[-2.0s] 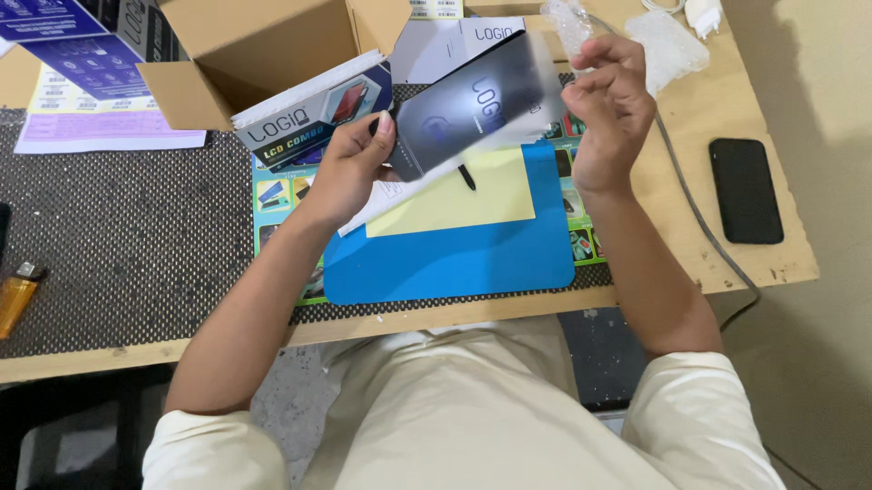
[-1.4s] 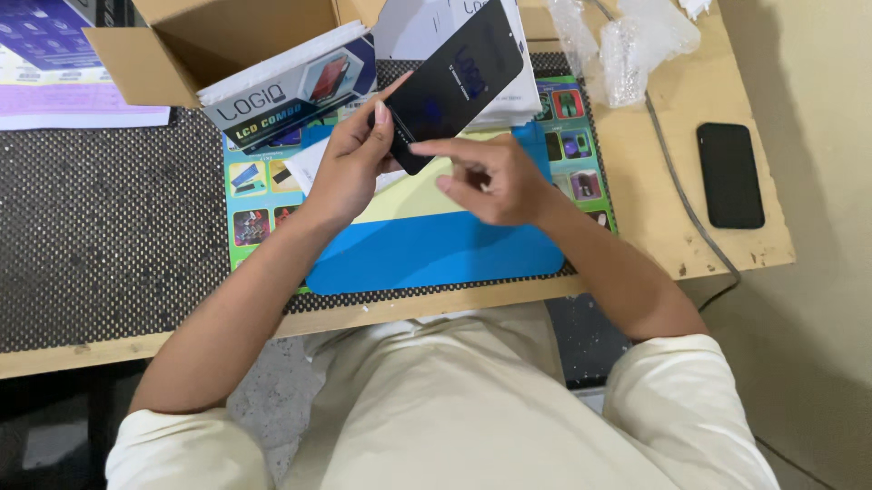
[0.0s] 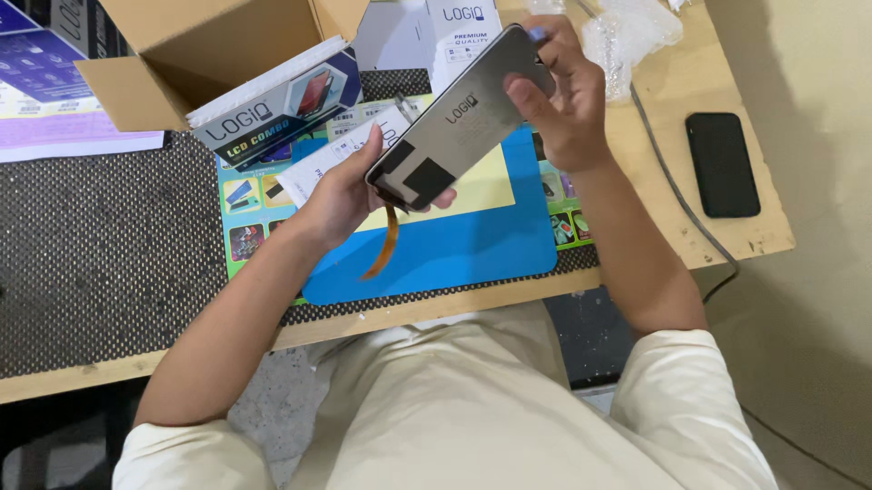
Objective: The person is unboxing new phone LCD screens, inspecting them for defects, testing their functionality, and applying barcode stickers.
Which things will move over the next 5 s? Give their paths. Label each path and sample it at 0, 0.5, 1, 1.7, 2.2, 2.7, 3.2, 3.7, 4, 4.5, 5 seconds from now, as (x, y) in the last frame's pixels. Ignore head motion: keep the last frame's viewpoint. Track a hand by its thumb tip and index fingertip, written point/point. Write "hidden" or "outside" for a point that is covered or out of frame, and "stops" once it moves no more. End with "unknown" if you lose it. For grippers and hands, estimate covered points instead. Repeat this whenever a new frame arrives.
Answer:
phone LCD screen with orange flex cable: (461, 118) (335, 87) (305, 82) (298, 67) (298, 73) (294, 65) (346, 62) (383, 69) (364, 88) (396, 161) (403, 221)
white LOGIQ paper sleeve: (334, 159) (362, 180) (368, 246) (350, 249) stops
small white barcode sticker: hidden hidden hidden hidden hidden hidden (386, 91) (382, 93) (374, 109) (401, 167) (398, 220)
clear pen with black grip: (406, 109) (406, 109) (406, 109) (406, 109) (406, 109) (406, 109) (406, 109) (406, 109) (406, 109) (403, 126) (401, 135)
left hand: (377, 128)/(445, 142) (357, 119)/(325, 69) (337, 101)/(285, 63) (336, 100)/(285, 59) (332, 98)/(281, 66) (332, 100)/(285, 68) (375, 127)/(338, 82) (398, 145)/(368, 107) (384, 128)/(371, 85) (322, 90)/(333, 75) (371, 189)/(368, 180)
right hand: (514, 81)/(512, 77) (420, 175)/(401, 155) (400, 193)/(402, 193) (368, 150)/(384, 147) (361, 149)/(370, 145) (360, 170)/(355, 151) (397, 92)/(402, 81) (390, 88)/(439, 81) (386, 95)/(394, 78) (403, 139)/(395, 126) (435, 172)/(434, 158)

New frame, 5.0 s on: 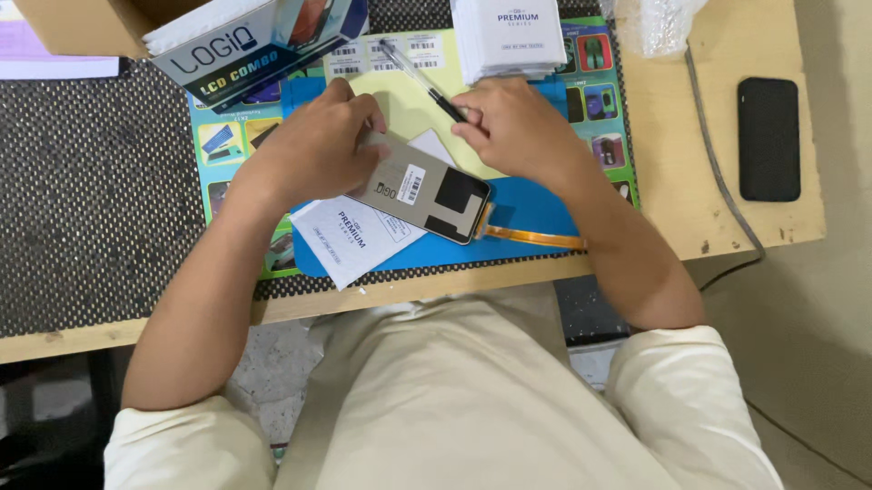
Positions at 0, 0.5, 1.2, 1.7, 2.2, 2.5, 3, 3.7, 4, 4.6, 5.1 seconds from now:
phone LCD screen with orange flex cable: (416, 185) (419, 192) (419, 194) (420, 192) (420, 191) (419, 190) (420, 175) (555, 35) outside (504, 14) hidden
white LOGIQ paper sleeve: (361, 226) (361, 226) (361, 226) (361, 226) (361, 226) (361, 226) (361, 226) (406, 211) (397, 175) (386, 104) (408, 60)
small white barcode sticker: (410, 184) (412, 191) (414, 190) (414, 189) (414, 189) (414, 189) (424, 183) (554, 48) outside (467, 29) hidden
clear pen with black grip: (425, 83) (491, 147) (483, 127) (484, 126) (485, 125) (481, 132) (460, 120) (513, 134) stops
left hand: (381, 146)/(377, 133) (399, 179)/(369, 139) (404, 179)/(366, 138) (404, 177)/(368, 137) (403, 178)/(368, 135) (404, 179)/(369, 130) (416, 158)/(396, 98) (453, 256)/(428, 147) (440, 178)/(436, 82) (446, 125)/(408, 36) (372, 72)/(365, 40)
right hand: (456, 129)/(455, 111) (410, 175)/(431, 167) (413, 150)/(439, 163) (415, 147)/(442, 161) (418, 147)/(448, 162) (416, 146)/(445, 163) (455, 123)/(478, 97) (584, 7)/outside outside (540, 26)/outside (475, 61)/(491, 24)

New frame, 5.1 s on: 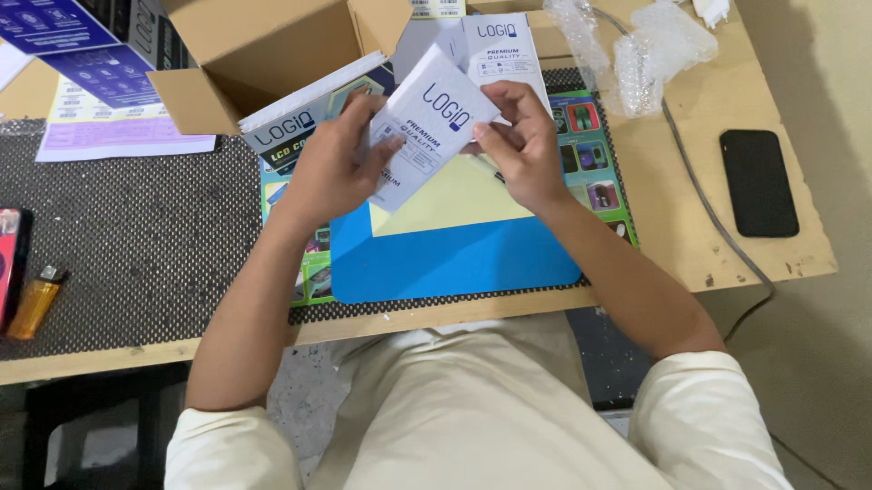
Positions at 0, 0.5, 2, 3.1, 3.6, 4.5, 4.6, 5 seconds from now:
white LOGIQ paper sleeve: (422, 129) (338, 61) (311, 90) stops
phone LCD screen with orange flex cable: hidden hidden hidden (531, 129) (437, 102) (463, 102) (462, 99) (454, 91)
white LOGIQ paper sleeve: (504, 61) (501, 79) (420, 151) (382, 183) (395, 176) stops
left hand: (397, 140)/(393, 118) (306, 78)/(301, 69) (446, 174)/(402, 85) (432, 181)/(452, 145) (404, 139)/(413, 125) (433, 170)/(461, 183) (432, 172)/(464, 176) (443, 171)/(455, 183)
right hand: (474, 129)/(485, 102) (529, 80)/(553, 60) (433, 219)/(439, 155) (583, 70)/(577, 90) (460, 159)/(454, 131) (481, 138)/(468, 117) (481, 140)/(468, 120) (470, 140)/(459, 131)

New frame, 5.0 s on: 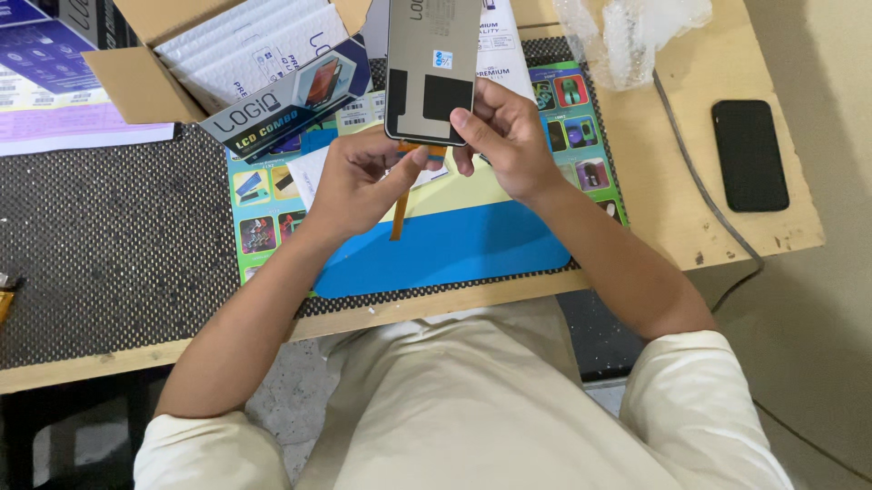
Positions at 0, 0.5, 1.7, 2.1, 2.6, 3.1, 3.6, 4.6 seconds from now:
phone LCD screen with orange flex cable: (433, 61) (432, 59) (443, 57) (417, 69) (399, 124) (380, 60) (438, 77) (395, 31)
left hand: (425, 153)/(438, 165) (425, 144)/(425, 131) (423, 171)/(428, 150) (417, 136)/(442, 129) (401, 145)/(400, 135) (291, 75)/(298, 86) (404, 130)/(391, 76) (361, 138)/(325, 29)
right hand: (453, 117)/(441, 107) (450, 108)/(436, 84) (463, 91)/(465, 105) (447, 119)/(440, 133) (447, 125)/(412, 132) (481, 80)/(478, 63) (413, 153)/(422, 153) (536, 74)/(537, 84)

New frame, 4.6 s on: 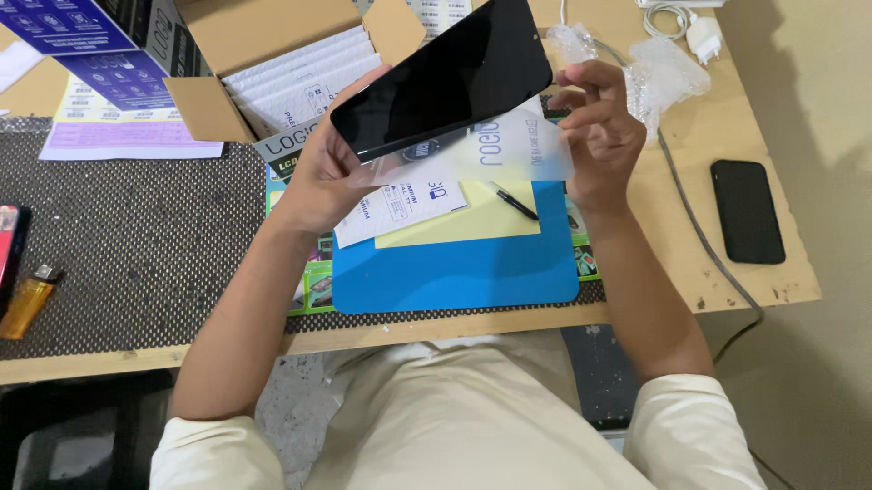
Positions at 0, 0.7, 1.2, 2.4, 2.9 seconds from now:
phone LCD screen with orange flex cable: (443, 79) (423, 80) (445, 152) (458, 129) (433, 90)
left hand: (402, 165)/(384, 73) (377, 160)/(366, 61) (407, 169)/(418, 148) (386, 122)/(392, 159) (351, 108)/(392, 86)
right hand: (560, 123)/(560, 131) (533, 157)/(535, 154) (547, 107)/(547, 116) (558, 117)/(562, 126) (527, 121)/(518, 108)

